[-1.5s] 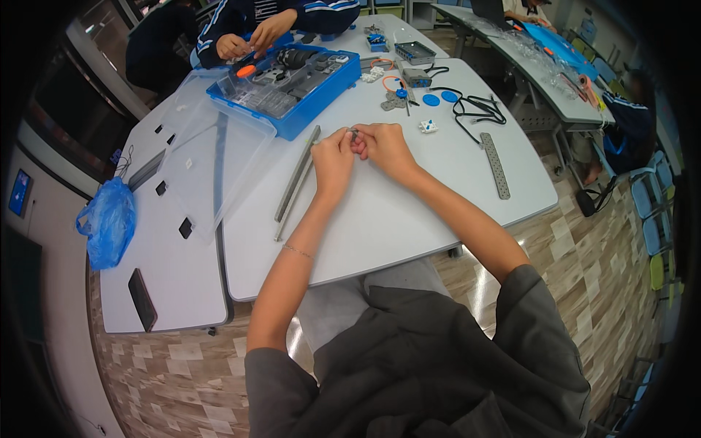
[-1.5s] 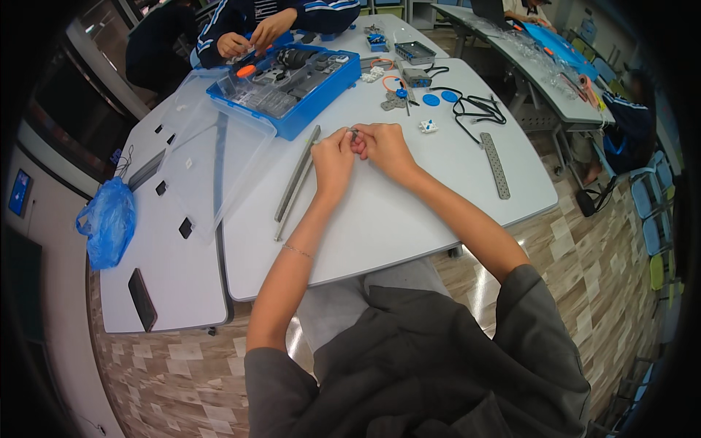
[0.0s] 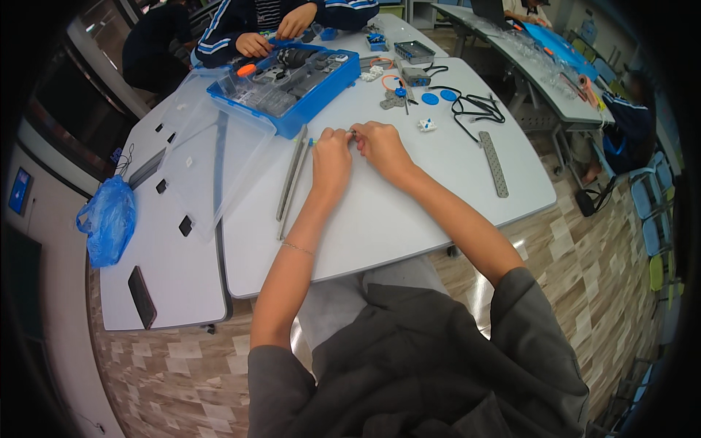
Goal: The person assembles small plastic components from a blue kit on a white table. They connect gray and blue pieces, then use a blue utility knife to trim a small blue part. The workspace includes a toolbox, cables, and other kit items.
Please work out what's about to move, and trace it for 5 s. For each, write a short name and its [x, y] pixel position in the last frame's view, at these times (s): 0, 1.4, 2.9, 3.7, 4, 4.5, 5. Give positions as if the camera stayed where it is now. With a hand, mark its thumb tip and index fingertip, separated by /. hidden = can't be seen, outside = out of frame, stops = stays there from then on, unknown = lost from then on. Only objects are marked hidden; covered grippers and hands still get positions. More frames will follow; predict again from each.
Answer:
left hand: [348, 134]/[347, 139] [346, 130]/[348, 137] [362, 133]/[363, 132] [360, 136]/[363, 132] [360, 139]/[366, 135] [363, 142]/[367, 137] [362, 141]/[367, 140]
right hand: [364, 144]/[355, 137] [367, 119]/[356, 117] [365, 122]/[361, 123] [368, 134]/[363, 127] [369, 138]/[366, 129] stops

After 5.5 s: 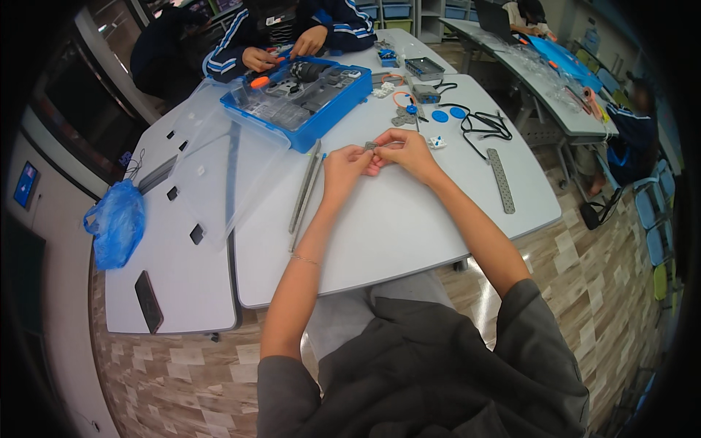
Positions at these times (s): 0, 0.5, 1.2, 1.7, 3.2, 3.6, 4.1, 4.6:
small round blue plastic part: [412, 109] [412, 109] [412, 109] [410, 103] [358, 134] [359, 135] [352, 140] [364, 133]
left hand: [370, 152]/[372, 154] [369, 153]/[367, 145] [358, 150]/[358, 142] [360, 150]/[353, 134] [354, 135]/[355, 130] [353, 136]/[355, 131] [347, 138]/[353, 133] [356, 138]/[359, 133]
right hand: [378, 151]/[376, 147] [376, 149]/[372, 148] [389, 134]/[390, 129] [405, 108]/[408, 97] [366, 130]/[362, 129] [367, 130]/[362, 130] [357, 140]/[356, 137] [370, 130]/[364, 129]

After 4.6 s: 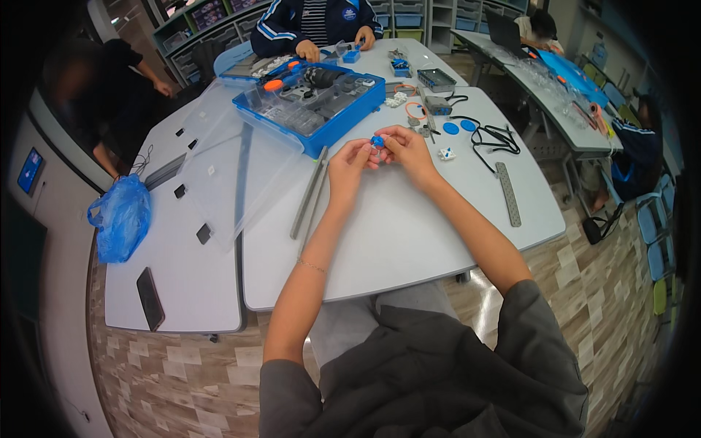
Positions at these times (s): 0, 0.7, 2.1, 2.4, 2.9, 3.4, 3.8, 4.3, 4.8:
small round blue plastic part: [377, 141] [388, 164] [383, 167] [383, 165] [385, 166] [385, 166] [385, 166] [381, 155] [383, 150]
left hand: [368, 146]/[371, 140] [386, 171]/[383, 159] [394, 174]/[387, 162] [393, 172]/[385, 163] [394, 175]/[386, 164] [395, 174]/[386, 165] [395, 175]/[386, 164] [377, 151]/[380, 154] [379, 151]/[381, 145]
right hand: [383, 138]/[376, 137] [393, 156]/[391, 159] [387, 162]/[397, 162] stops

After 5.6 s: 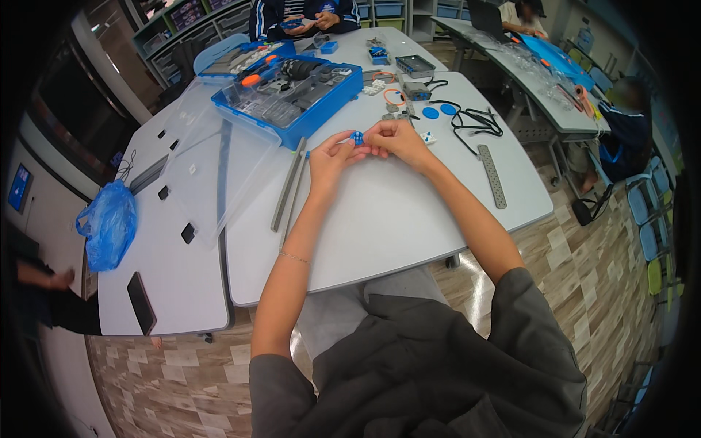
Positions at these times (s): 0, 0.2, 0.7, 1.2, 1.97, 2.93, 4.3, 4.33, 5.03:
right hand: [368, 139]/[366, 141] [368, 142]/[367, 143] [367, 148]/[367, 148] [365, 149]/[364, 145] [408, 109]/[399, 120] [409, 118]/[401, 128] [366, 147]/[361, 144] [366, 146]/[361, 144] [364, 141]/[360, 132]

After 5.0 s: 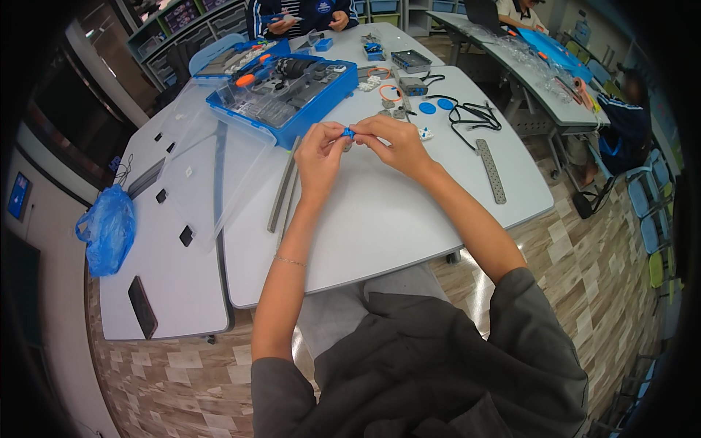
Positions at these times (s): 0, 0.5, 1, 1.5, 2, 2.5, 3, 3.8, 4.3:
blue and gray plier-like hand tool: hidden hidden hidden [318, 18] [318, 18] [314, 25] [385, 127] [382, 143] [374, 140]
left hand: [347, 136]/[343, 133] [340, 137]/[340, 140] [351, 138]/[346, 136] [347, 135]/[343, 137] [342, 130]/[335, 136] [353, 130]/[346, 127] [332, 121]/[343, 118] [352, 134]/[357, 135] [348, 130]/[354, 123]
right hand: [359, 139]/[355, 129] [360, 144]/[362, 137] [363, 138]/[360, 129] [362, 130]/[358, 124] [352, 43]/[359, 33] [323, 39]/[334, 26] [383, 150]/[378, 132] [392, 154]/[397, 129] [370, 151]/[394, 163]

